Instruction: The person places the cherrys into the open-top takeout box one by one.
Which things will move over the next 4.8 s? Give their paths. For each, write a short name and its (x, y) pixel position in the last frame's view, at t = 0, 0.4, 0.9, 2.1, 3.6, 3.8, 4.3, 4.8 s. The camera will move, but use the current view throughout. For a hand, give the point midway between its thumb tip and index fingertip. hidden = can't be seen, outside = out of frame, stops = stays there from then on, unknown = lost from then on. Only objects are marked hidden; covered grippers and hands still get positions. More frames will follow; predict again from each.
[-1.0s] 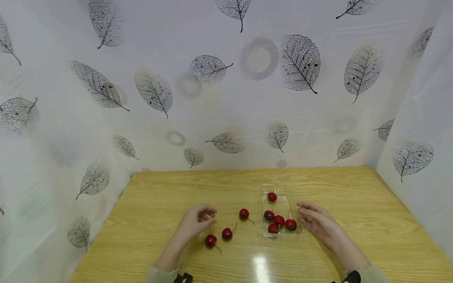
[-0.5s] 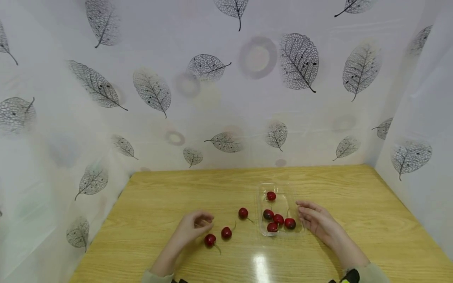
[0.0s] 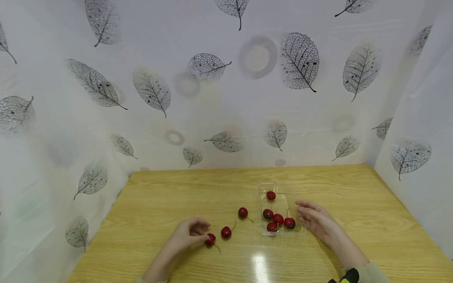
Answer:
red cherry: (210, 240) (209, 240) (210, 239) (209, 230) (222, 211) (224, 208) (233, 202) (241, 199)
left hand: (209, 233) (210, 237) (211, 238) (209, 232) (222, 212) (224, 209) (234, 203) (242, 199)

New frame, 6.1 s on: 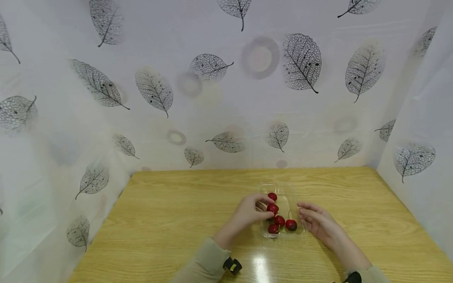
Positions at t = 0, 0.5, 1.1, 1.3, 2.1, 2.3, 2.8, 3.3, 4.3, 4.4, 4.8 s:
left hand: (274, 211) (279, 212) (280, 215) (280, 216) (279, 214) (278, 213) (275, 208) (265, 205) (242, 205) (240, 206) (232, 210)

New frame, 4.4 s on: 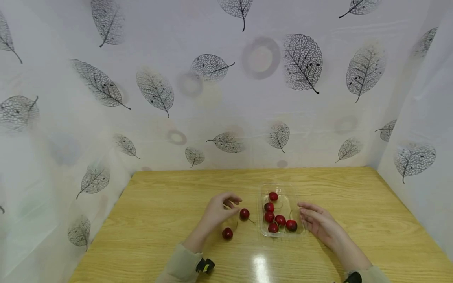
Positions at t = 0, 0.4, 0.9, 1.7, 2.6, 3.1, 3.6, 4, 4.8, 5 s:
red cherry: (227, 233) (227, 233) (227, 233) (227, 233) (227, 233) (228, 233) (228, 233) (227, 230) (231, 222) (233, 219)
left hand: (241, 206) (233, 210) (229, 218) (229, 229) (229, 235) (229, 235) (229, 234) (229, 232) (233, 224) (235, 221)

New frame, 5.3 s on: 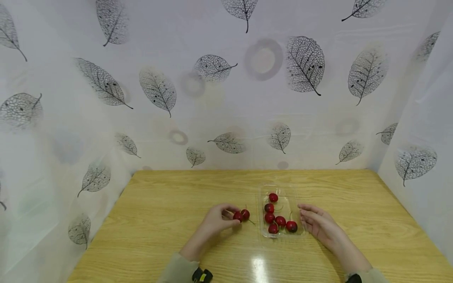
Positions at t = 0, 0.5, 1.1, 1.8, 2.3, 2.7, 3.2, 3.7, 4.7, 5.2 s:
red cherry: (238, 216) (245, 210) (256, 204) (268, 202) (279, 206) (282, 211) (281, 213) (281, 213) (287, 207) (287, 207)
left hand: (239, 219) (247, 211) (259, 205) (272, 203) (281, 208) (284, 213) (284, 216) (284, 216) (279, 208) (269, 203)

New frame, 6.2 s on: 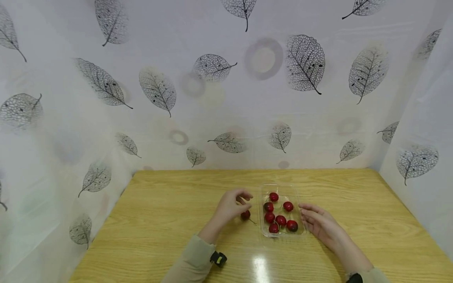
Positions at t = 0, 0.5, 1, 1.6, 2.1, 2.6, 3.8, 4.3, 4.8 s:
red cherry: (245, 215) (245, 215) (245, 215) (246, 214) (245, 214) (246, 212) (247, 198) (255, 195) (265, 198)
left hand: (251, 203) (248, 207) (247, 211) (247, 216) (247, 215) (248, 214) (249, 199) (257, 196) (267, 199)

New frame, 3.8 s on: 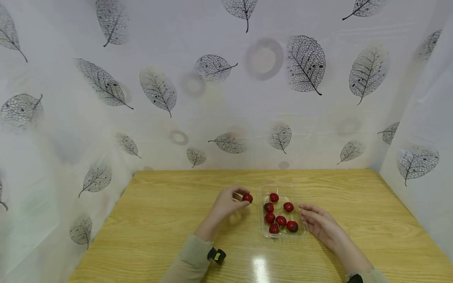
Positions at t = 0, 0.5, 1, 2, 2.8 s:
red cherry: (247, 198) (255, 196) (265, 198) (278, 207) (278, 210)
left hand: (249, 199) (257, 197) (268, 199) (280, 208) (280, 213)

